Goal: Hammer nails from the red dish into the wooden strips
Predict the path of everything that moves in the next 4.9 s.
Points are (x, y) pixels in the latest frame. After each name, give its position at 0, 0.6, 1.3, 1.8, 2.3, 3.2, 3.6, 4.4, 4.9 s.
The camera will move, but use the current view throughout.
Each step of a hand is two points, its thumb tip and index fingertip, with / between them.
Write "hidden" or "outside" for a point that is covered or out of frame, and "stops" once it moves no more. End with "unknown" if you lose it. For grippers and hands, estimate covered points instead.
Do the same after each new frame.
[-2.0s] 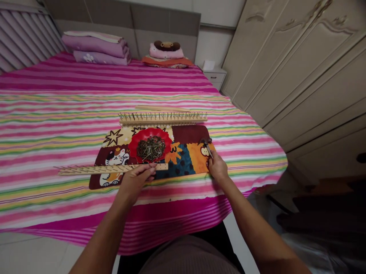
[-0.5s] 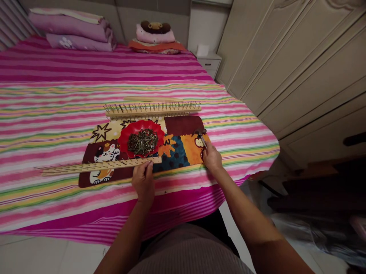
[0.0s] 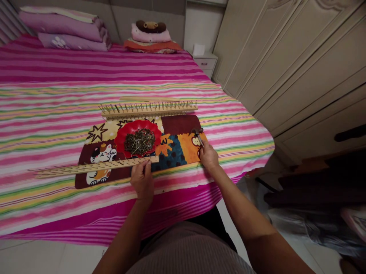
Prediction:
claw hammer with black grip: (201, 142) (173, 172) (163, 173) (198, 142) (203, 145) stops
left hand: (148, 162)/(150, 162) (150, 162)/(151, 162) (149, 163)/(153, 164) (150, 164)/(153, 162) (147, 169)/(149, 165) (130, 146)/(130, 149) (118, 148)/(119, 145) (126, 175)/(126, 172) (144, 185)/(147, 185)
right hand: (202, 148)/(201, 140) (180, 180)/(173, 170) (166, 180)/(160, 172) (200, 149)/(198, 142) (204, 150)/(202, 144) stops

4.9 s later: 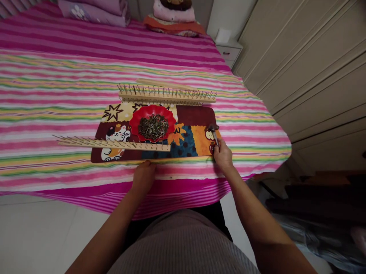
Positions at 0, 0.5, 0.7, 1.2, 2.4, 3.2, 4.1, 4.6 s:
claw hammer with black grip: (216, 139) (215, 140) (216, 140) (215, 139) (217, 140) hidden (183, 160) (181, 161)
left hand: (153, 169)/(155, 170) (155, 175)/(159, 172) (156, 179)/(160, 176) (160, 162)/(160, 159) (165, 149)/(165, 148) (166, 150)/(170, 149) stops

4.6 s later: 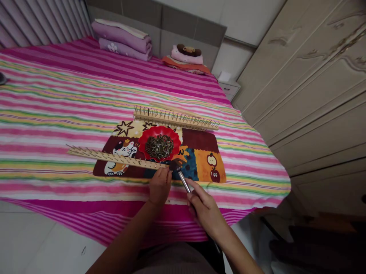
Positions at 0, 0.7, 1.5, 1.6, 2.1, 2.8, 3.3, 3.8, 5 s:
claw hammer with black grip: (185, 184) (210, 172) (219, 169) (219, 168) (224, 169) (233, 178) stops
wooden strip studded with nails: (120, 159) (120, 159) (120, 159) (125, 161) (137, 167) (183, 168) (184, 169) stops
left hand: (170, 170)/(172, 170) (169, 172)/(172, 170) (77, 157)/(78, 157) (79, 153)/(82, 153) (86, 169)/(92, 166) (144, 171)/(147, 171) (149, 177)/(153, 178) (150, 143)/(151, 140) (156, 137)/(152, 137)
right hand: (189, 192)/(184, 178) (211, 177)/(210, 166) (217, 172)/(218, 165) (218, 172)/(218, 164) (224, 172)/(223, 164) (231, 178)/(233, 173) stops

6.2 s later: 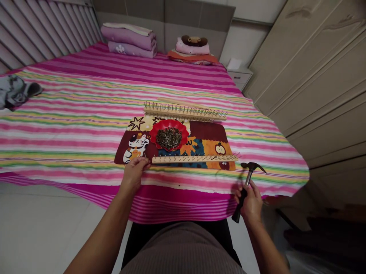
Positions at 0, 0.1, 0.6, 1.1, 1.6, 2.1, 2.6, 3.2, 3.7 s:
claw hammer with black grip: (246, 184) (248, 185) (236, 184) (224, 185) (219, 185) (174, 176) (186, 183) (201, 191) (211, 198)
left hand: (149, 158)/(147, 159) (148, 158)/(146, 159) (152, 157)/(150, 157) (152, 158)/(151, 158) (153, 160)/(154, 160) (154, 163)/(156, 163) (154, 163)/(156, 163) (159, 162)/(154, 154) (166, 160)/(159, 156)
right hand: (243, 183)/(248, 178) (245, 185)/(249, 180) (234, 187)/(237, 175) (223, 189)/(226, 175) (217, 190)/(219, 177) (176, 183)/(171, 169) unknown

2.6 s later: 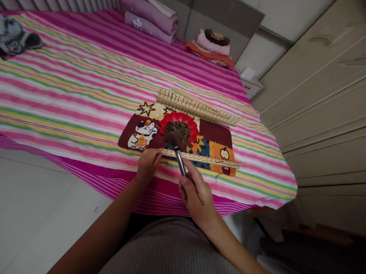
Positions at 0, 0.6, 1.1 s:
claw hammer with black grip: (194, 180) (207, 191) (211, 199)
left hand: (160, 154)/(162, 154) (166, 154)/(161, 144) (177, 154)/(168, 148)

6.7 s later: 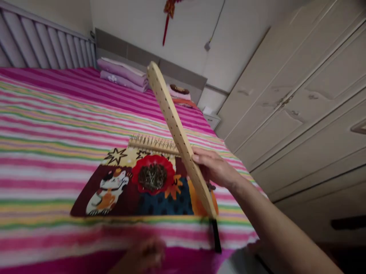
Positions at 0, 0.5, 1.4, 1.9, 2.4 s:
bare wooden strip with holes: (182, 143) outside (150, 268) (164, 258) (161, 247)
left hand: (162, 252)/(166, 250) (148, 249)/(149, 242) outside outside/(99, 268) (91, 264)/(89, 250)
right hand: (190, 158)/(180, 155) outside/(178, 269) (219, 269)/(213, 257) (220, 261)/(214, 245) (216, 247)/(210, 235)

